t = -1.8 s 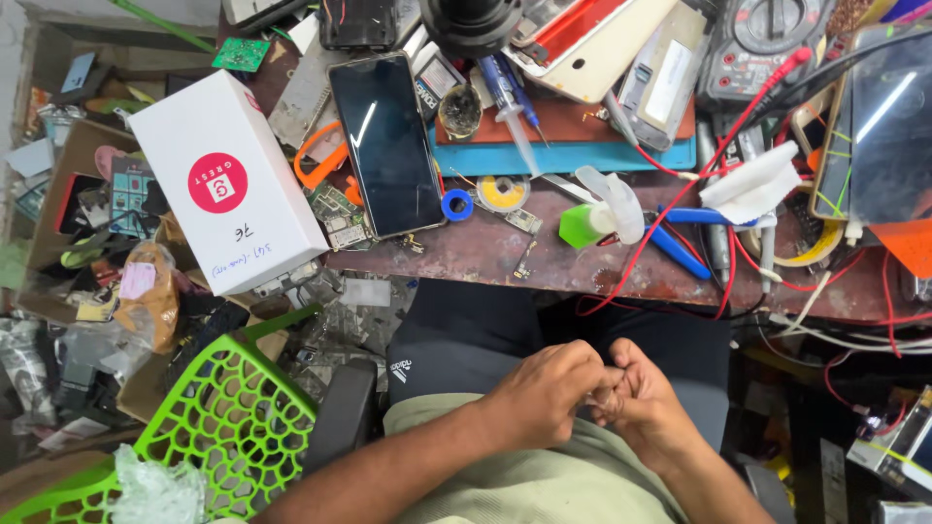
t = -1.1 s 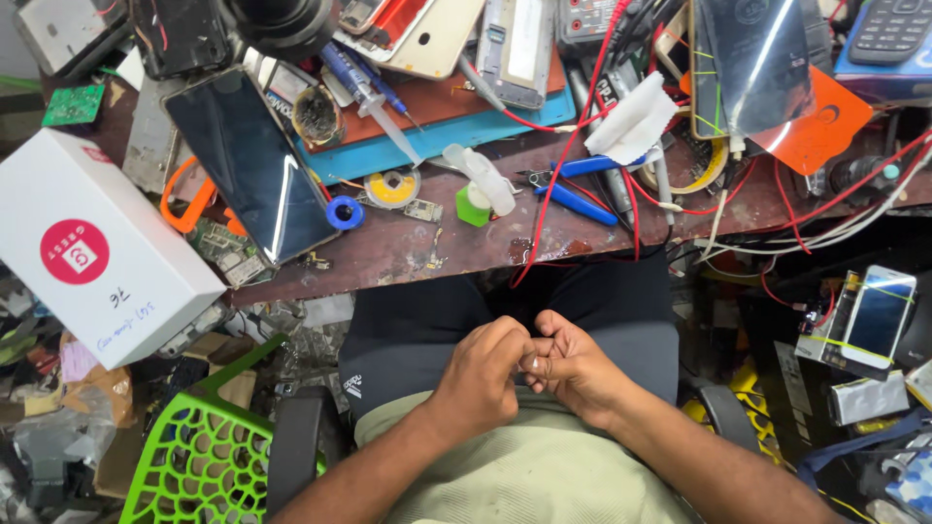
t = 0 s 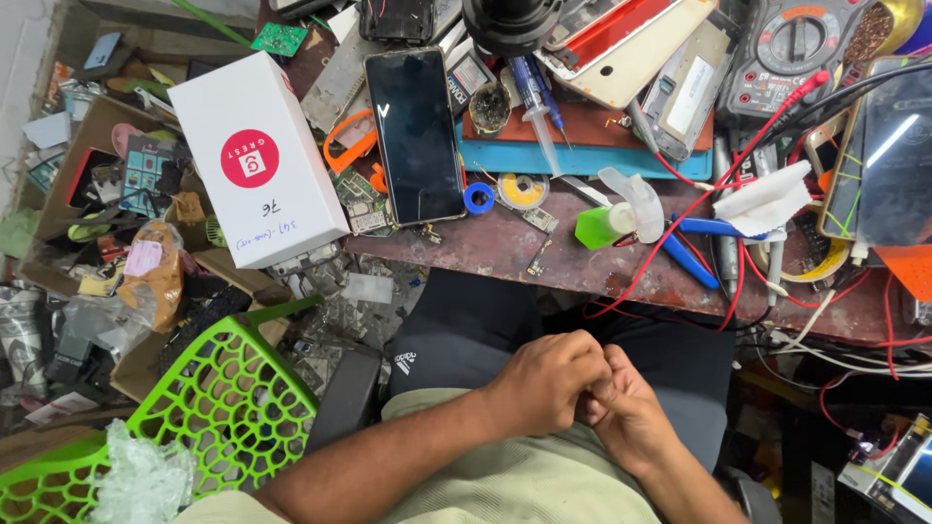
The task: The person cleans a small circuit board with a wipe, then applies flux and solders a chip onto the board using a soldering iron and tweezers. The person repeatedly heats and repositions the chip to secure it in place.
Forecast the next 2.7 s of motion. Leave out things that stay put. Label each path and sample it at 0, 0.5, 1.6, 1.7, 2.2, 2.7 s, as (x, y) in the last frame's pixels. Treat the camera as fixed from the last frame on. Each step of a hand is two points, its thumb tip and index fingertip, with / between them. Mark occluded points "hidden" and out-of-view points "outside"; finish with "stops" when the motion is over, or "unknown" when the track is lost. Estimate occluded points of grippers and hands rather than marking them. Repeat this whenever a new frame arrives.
left hand: (594, 398)/(595, 387) (600, 401)/(596, 393) (602, 294)/(603, 242) (614, 338)/(605, 296) (548, 340)/(547, 331) (573, 364)/(575, 357)
right hand: (602, 379)/(608, 367) (598, 387)/(601, 373) (625, 370)/(628, 349) (618, 374)/(617, 359) (593, 372)/(606, 348) (591, 370)/(600, 348)

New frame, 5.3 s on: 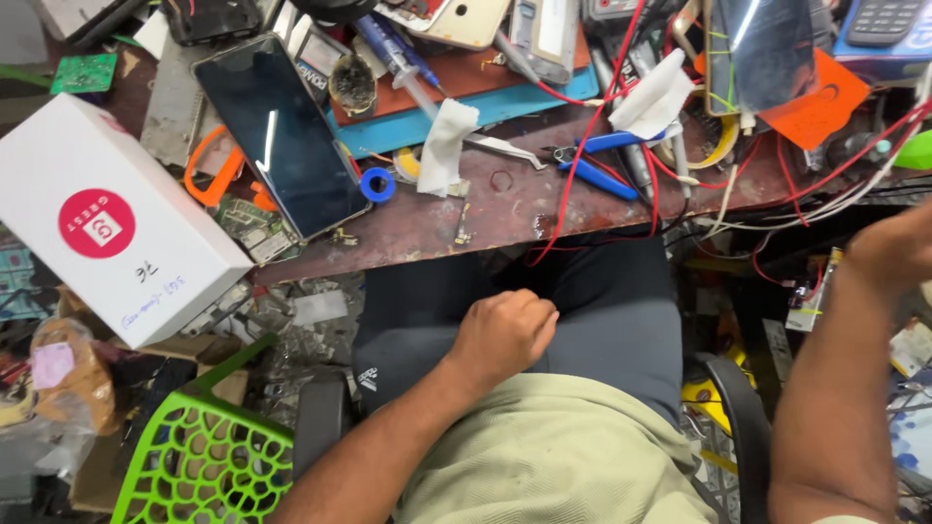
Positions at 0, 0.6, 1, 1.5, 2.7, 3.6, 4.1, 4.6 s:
white cleaning wipe: (444, 146) (471, 149) (504, 206) (503, 190) (535, 215) (480, 167) (518, 150) (557, 124)
left hand: (557, 318)/(548, 318) (542, 339)/(539, 338) (549, 347)/(544, 348) (550, 354)/(544, 354) (547, 364)/(541, 362) (553, 370)/(545, 368) (545, 356)/(540, 355) (536, 291)/(545, 280)
right hand: (873, 137)/(893, 123) (506, 148)/(493, 140) (537, 237)/(539, 216) (507, 263)/(524, 207) (554, 270)/(566, 226) (494, 226)/(507, 182) (553, 181)/(548, 175) (571, 281)/(577, 262)

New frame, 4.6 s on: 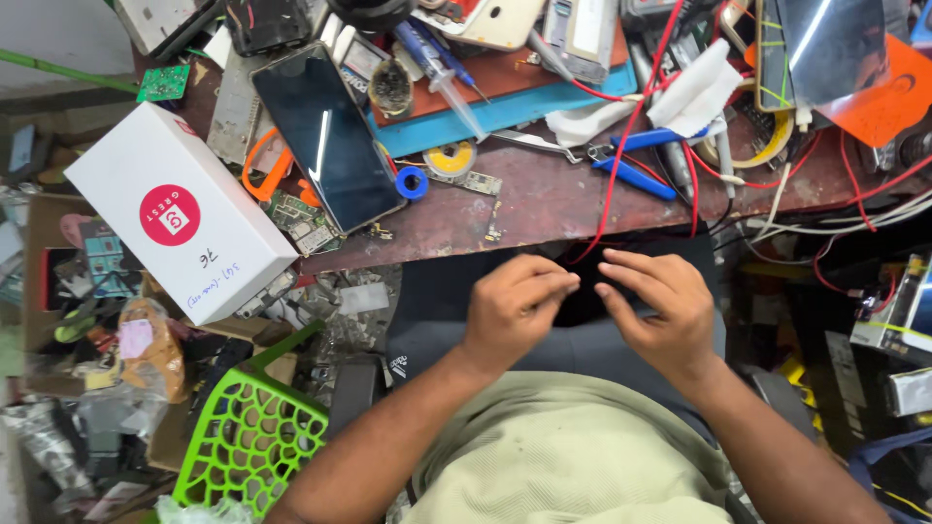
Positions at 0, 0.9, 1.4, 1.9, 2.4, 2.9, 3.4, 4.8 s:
tiny square chip: hidden hidden hidden (548, 193) (551, 193) (565, 209) (564, 210) hidden
narrow circuit board: (479, 183) (533, 187) hidden hidden hidden hidden (482, 176) (502, 200)
left hand: (564, 290)/(573, 279) (538, 202)/(527, 181) (547, 201)/(536, 188) (540, 198)/(534, 189) (541, 202)/(540, 189) (536, 199)/(537, 187) (519, 234)/(513, 221) (538, 244)/(542, 230)
right hand: (601, 281)/(607, 262) (577, 303)/(565, 296) (583, 303)/(577, 293) (563, 214)/(557, 189) (554, 209)/(556, 191) (570, 209)/(580, 209) (578, 205)/(584, 191) (594, 188)/(597, 169)

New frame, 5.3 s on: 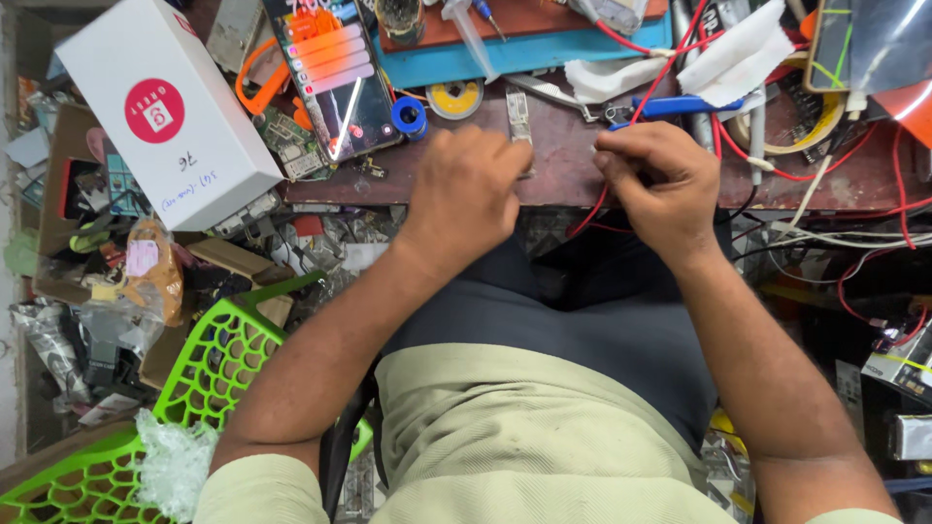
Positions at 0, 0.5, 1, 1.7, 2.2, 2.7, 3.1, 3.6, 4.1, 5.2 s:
tiny square chip: hidden (593, 155) (563, 166) stops
flux syringe: (466, 29) (466, 29) (466, 29) (466, 29) (466, 29) (512, 111) (542, 167) (595, 196) (694, 123) (651, 159)
left hand: (513, 187)/(519, 174) (551, 173)/(544, 138) (536, 181)/(532, 159) (558, 208)/(552, 170) (570, 222)/(560, 170) (547, 227)/(513, 224) (538, 175)/(550, 142) (547, 203)/(551, 174) (562, 202)/(555, 171) (565, 206)/(556, 176)
right hand: (601, 158)/(604, 135) (591, 172)/(600, 147) (590, 176)/(586, 138) (628, 158)/(628, 136) (621, 137)/(625, 122) unknown

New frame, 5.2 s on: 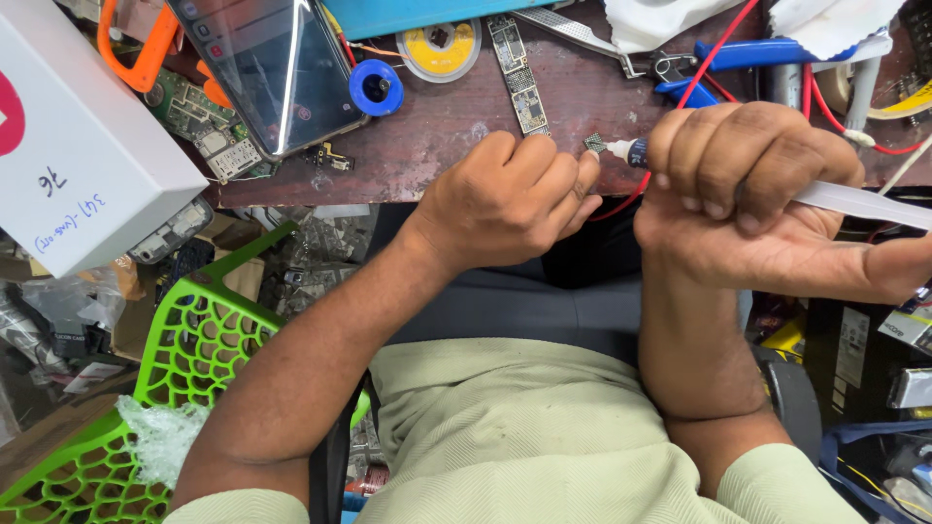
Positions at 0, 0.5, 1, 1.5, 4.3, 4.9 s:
flux syringe: (757, 179) (764, 190) (762, 175) (762, 185) outside outside
left hand: (593, 192)/(583, 154) (592, 194)/(580, 154) (590, 194)/(582, 154) (592, 196)/(583, 154) (570, 190)/(514, 214) (570, 191)/(517, 214)

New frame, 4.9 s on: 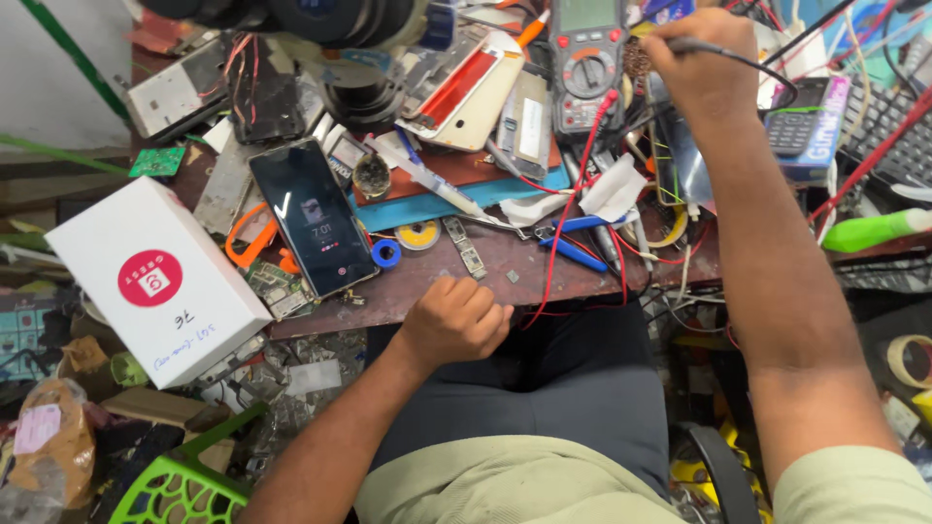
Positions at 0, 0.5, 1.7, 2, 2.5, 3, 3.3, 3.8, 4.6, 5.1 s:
soldering iron: (795, 49) (797, 53) (761, 83) (755, 88) (669, 317) (634, 327) (627, 293) (599, 304) (611, 315) (612, 318)
blue solder wire spool: (386, 253) (386, 253) (400, 258) (398, 269) (516, 333) (538, 366) hidden hidden hidden hidden
left hand: (507, 308)/(477, 325) (510, 311)/(479, 327) (414, 267)/(397, 238) (415, 268)/(403, 242) (519, 345)/(531, 318) (579, 372)/(564, 359) (519, 319)/(511, 317) (496, 294)/(495, 303) stops

